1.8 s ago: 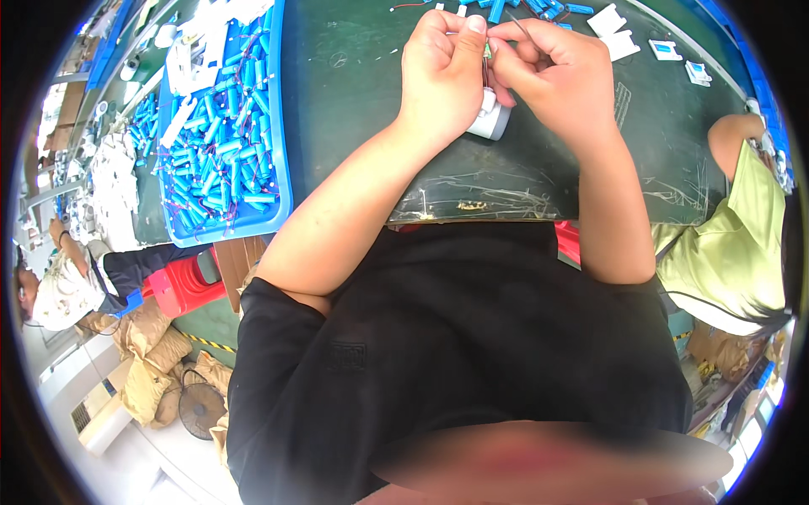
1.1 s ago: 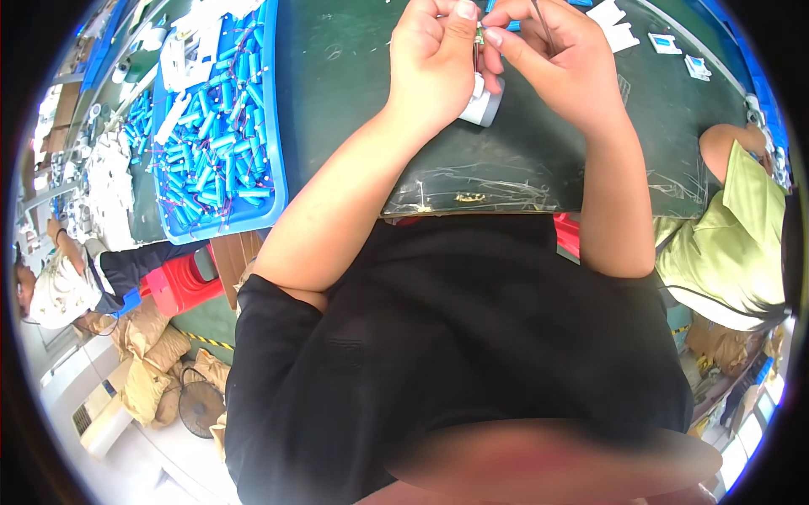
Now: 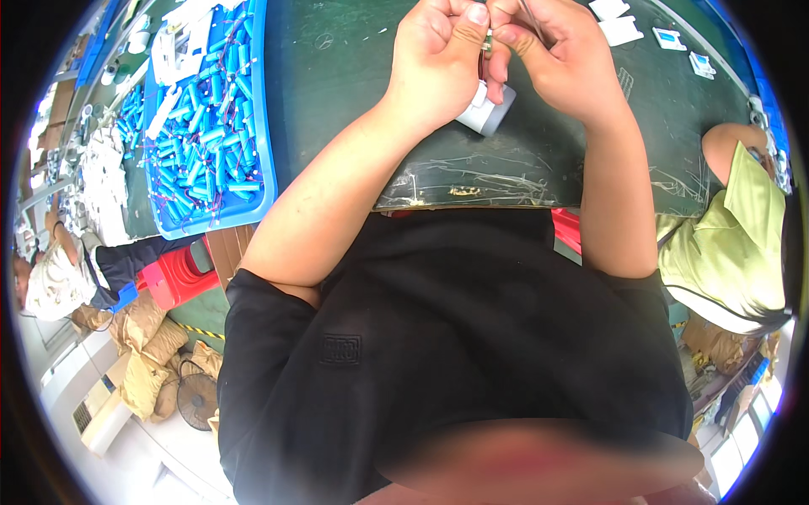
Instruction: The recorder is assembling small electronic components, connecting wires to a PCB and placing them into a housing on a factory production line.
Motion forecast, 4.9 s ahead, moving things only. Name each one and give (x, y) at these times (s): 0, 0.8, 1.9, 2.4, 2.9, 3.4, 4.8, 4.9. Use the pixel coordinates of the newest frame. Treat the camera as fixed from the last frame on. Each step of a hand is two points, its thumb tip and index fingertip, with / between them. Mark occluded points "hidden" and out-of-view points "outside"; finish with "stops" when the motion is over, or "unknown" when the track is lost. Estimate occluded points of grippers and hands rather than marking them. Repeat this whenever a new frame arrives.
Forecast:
white plastic housing: (485, 111) (476, 103) (493, 109) (464, 69) (488, 14) hidden hidden hidden
small green circuit board: (487, 43) (481, 32) (498, 38) outside outside hidden hidden hidden
thin metal tool: (533, 21) (549, 31) hidden hidden hidden hidden hidden hidden
left hand: (479, 11)/(485, 26) outside/(476, 18) (490, 2)/(490, 24) outside outside outside (491, 19)/outside (493, 20)/outside
right hand: (500, 28)/(507, 39) (499, 31)/(501, 22) outside/(582, 8) (470, 71)/(459, 25) (487, 39)/outside unknown

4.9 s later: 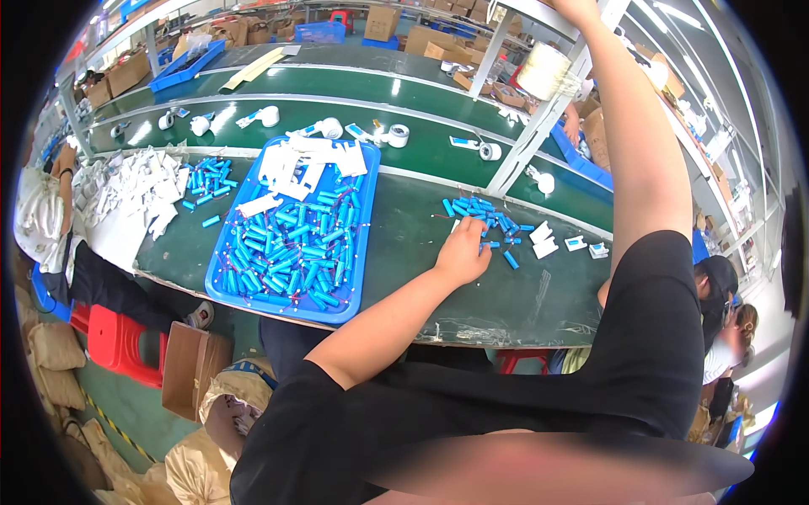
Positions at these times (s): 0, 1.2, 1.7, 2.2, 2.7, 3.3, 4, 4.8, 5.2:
blue battery with wires: hidden hidden (461, 232) (475, 257) (456, 294) (465, 289) (467, 280) (467, 282) (466, 287)
white notched plastic plate: hidden hidden (454, 245) (452, 260) (450, 276) (447, 276) (403, 414) hidden hidden
left hand: (486, 246)/(484, 229) (470, 253)/(474, 240) (462, 217)/(468, 211) (474, 238)/(469, 227) (440, 296)/(454, 276) (448, 294)/(439, 242) (387, 420)/(411, 392) (378, 342)/(363, 317) (295, 223)/(301, 223)
right hand: outside (572, 94)/(570, 103) (496, 252)/(497, 251) (480, 253)/(479, 244) (458, 287)/(459, 281) (464, 295)/(469, 282) (459, 289)/(465, 273) (465, 289)/(469, 277) (464, 293)/(469, 280)

